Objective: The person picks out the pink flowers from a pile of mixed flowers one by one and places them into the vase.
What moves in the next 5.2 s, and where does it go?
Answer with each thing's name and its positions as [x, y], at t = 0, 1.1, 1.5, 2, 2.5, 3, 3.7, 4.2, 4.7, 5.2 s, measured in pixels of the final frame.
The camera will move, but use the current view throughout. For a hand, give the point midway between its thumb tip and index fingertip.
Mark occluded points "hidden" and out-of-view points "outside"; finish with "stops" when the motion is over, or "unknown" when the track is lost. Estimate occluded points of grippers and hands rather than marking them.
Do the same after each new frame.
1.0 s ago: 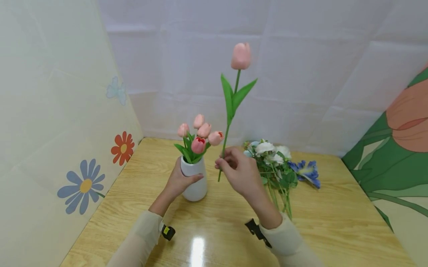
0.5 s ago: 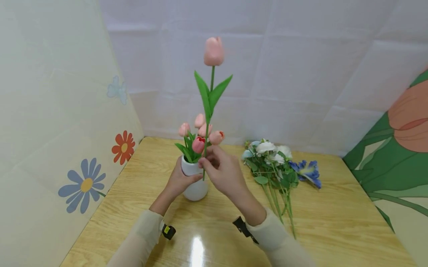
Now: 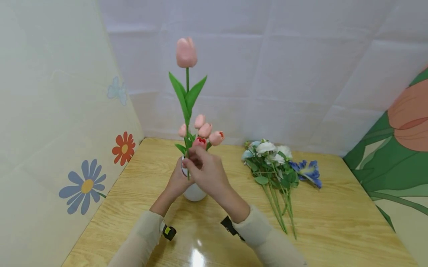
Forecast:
pink tulip with green leaves: [187, 106] [187, 108] [184, 113] [188, 119] [183, 140] [185, 145] stops
right hand: [193, 159] [194, 146] [193, 148] [193, 151] [193, 154] [194, 157] [197, 155] [208, 160] [224, 165] unknown

